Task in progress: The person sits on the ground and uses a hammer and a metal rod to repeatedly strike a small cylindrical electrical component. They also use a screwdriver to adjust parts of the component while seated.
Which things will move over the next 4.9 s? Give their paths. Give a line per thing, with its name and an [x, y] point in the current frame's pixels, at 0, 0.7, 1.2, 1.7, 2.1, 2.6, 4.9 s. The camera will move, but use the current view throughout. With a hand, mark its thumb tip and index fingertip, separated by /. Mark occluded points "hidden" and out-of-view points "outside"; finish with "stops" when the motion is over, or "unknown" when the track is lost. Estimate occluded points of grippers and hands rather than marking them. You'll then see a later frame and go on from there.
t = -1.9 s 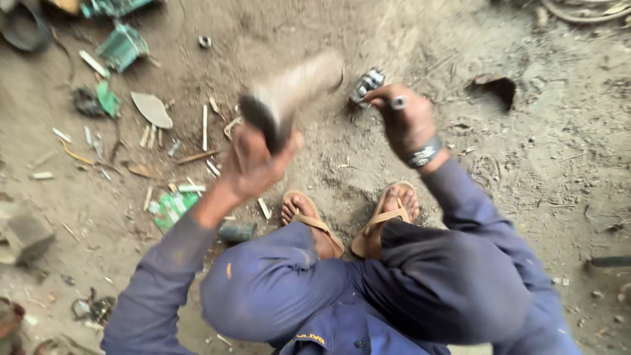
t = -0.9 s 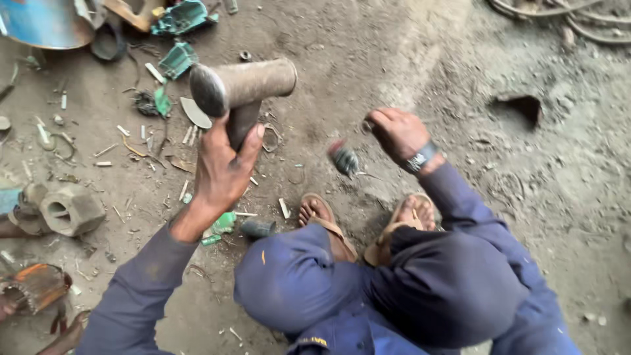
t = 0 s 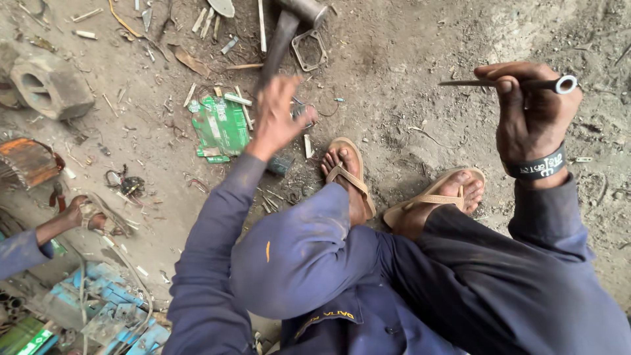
pointed metal rod: [513, 84] [601, 104] [600, 108] [576, 107] [574, 105] [564, 98] [577, 79]
cylindrical laminated electrical component: [304, 114] [378, 76] [435, 46] [441, 50] [452, 53] hidden [436, 66]
right hand: [504, 69]/[491, 72] [594, 98]/[579, 96] [615, 111]/[597, 100] [616, 113]/[602, 103] [613, 114]/[599, 101] [597, 97]/[588, 85] outside

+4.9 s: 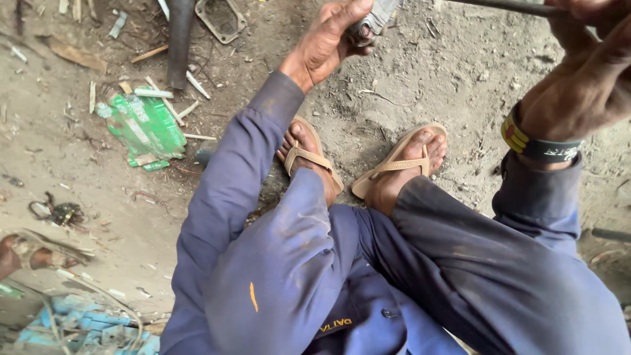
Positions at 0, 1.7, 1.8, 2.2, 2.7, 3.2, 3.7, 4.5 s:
steel hammer: [180, 27] [180, 27] [180, 27] outside hidden hidden hidden hidden
pointed metal rod: [532, 9] outside outside outside hidden hidden hidden outside
cylindrical laminated electrical component: [375, 16] outside stops
left hand: [367, 8]/[374, 7] [313, 6]/[281, 5] unknown
right hand: [628, 37]/[592, 11] outside outside outside outside outside outside outside

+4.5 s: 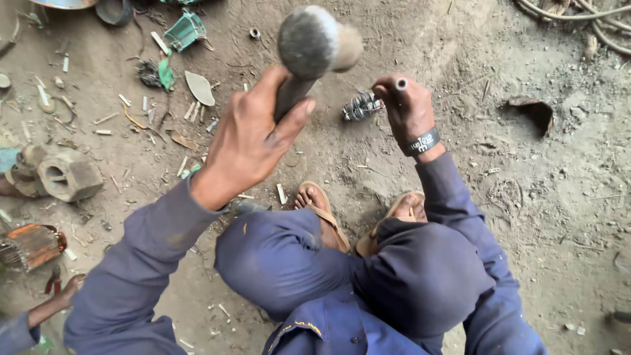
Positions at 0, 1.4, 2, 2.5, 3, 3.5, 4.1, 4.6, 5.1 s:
steel hammer: [309, 57] [430, 113] [383, 52] [332, 106] [481, 100] [415, 138] [301, 98] [297, 112] [305, 116]
pointed metal rod: [392, 90] [389, 99] [394, 87] [445, 111] [419, 120] [392, 148] [361, 180] stops
cylindrical laminated electrical component: [362, 106] [362, 106] [362, 106] [362, 106] [362, 106] [362, 106] [362, 106] [520, 286] [515, 220]
left hand: [309, 108]/[292, 98] [354, 121]/[335, 111] [326, 107]/[312, 101] [310, 145]/[304, 125] [376, 138]/[376, 107] [363, 156]/[357, 135] [292, 123]/[284, 123] [285, 134]/[274, 120] [301, 162]/[286, 145]
right hand: [379, 86]/[380, 85] [380, 94]/[378, 87] [390, 87]/[389, 86] [436, 102]/[427, 101] [421, 121]/[417, 119] [435, 121]/[431, 111] [458, 174]/[462, 166] [510, 302]/[536, 277] [502, 231]/[532, 218]

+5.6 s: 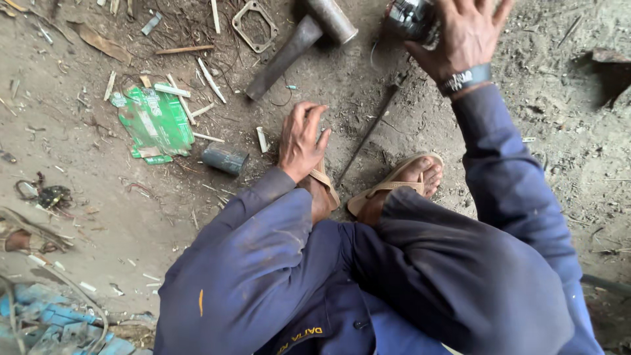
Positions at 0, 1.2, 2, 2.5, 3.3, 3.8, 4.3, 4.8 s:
pointed metal rod: [372, 128] [376, 95] [309, 63] [303, 68] [360, 38] [423, 29] [416, 25] [468, 68]
cylindrical laminated electrical component: [414, 18] hidden [402, 34] [402, 34] [404, 21] [401, 22] [428, 11] [428, 11]
left hand: [328, 129]/[322, 107] [360, 116]/[365, 108] [285, 92]/[290, 65] [265, 106]/[279, 81] [316, 78]/[328, 55] [402, 58]/[408, 44] [443, 67]/[428, 46] [520, 82]/outside
right hand: [412, 47]/outside [418, 108]/[434, 92] [387, 146]/[397, 124] [382, 132]/[392, 113] [396, 57]/[415, 12] [392, 57]/[410, 15] [394, 52]/outside [407, 50]/[412, 17]

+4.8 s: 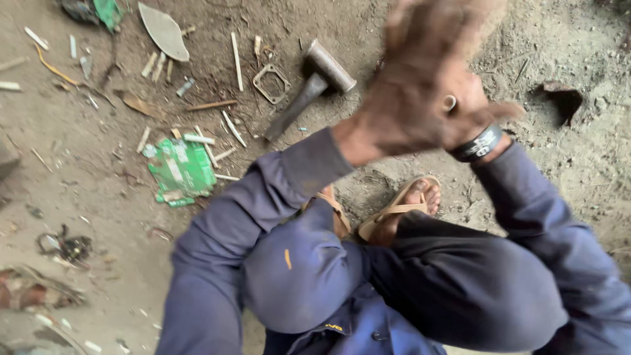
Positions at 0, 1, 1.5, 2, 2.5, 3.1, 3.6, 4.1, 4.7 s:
steel hammer: [317, 85] [312, 102] [416, 170] [258, 160] [269, 171] [274, 161] [322, 138] [519, 135] [299, 115]
pointed metal rod: [449, 103] [398, 75] [356, 74] [356, 95] [419, 24] [447, 23] [422, 42] [384, 37] [377, 52]
left hand: [489, 110]/[487, 11] [301, 133]/[293, 129] [359, 217]/[325, 194] [265, 181]/[264, 175] [277, 186]/[273, 188] [283, 181]/[282, 183] [322, 159]/[312, 136] [419, 156]/[369, 134] [312, 155]/[284, 152]
right hand: [400, 93]/[401, 69] [390, 67]/[380, 74] [349, 66]/[343, 70] [352, 83]/[352, 87] [415, 6]/[413, 17] [425, 12]/[417, 21] [411, 38]/[397, 47] [374, 30]/[368, 29] [380, 41]/[369, 48]

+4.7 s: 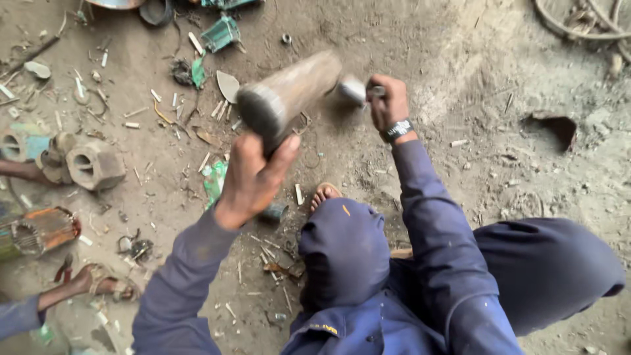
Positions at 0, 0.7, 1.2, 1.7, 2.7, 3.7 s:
steel hammer: [281, 104] [311, 128] [304, 133] stops
pointed metal rod: [376, 93] [415, 60] [514, 105] [466, 120] hidden hidden
cylindrical laminated electrical component: [351, 93] [351, 93] [351, 93] [350, 79] [424, 178] [424, 177]
left hand: [297, 139]/[285, 146] [320, 140]/[305, 127] [345, 163]/[334, 140] [355, 93]/[341, 60] [404, 187]/[400, 148] [398, 191]/[406, 147]
right hand: [377, 85]/[368, 90] [411, 68]/[392, 71] [518, 97]/[509, 99] [419, 152]/[409, 141] [450, 180]/[426, 168] [454, 171]/[421, 175]

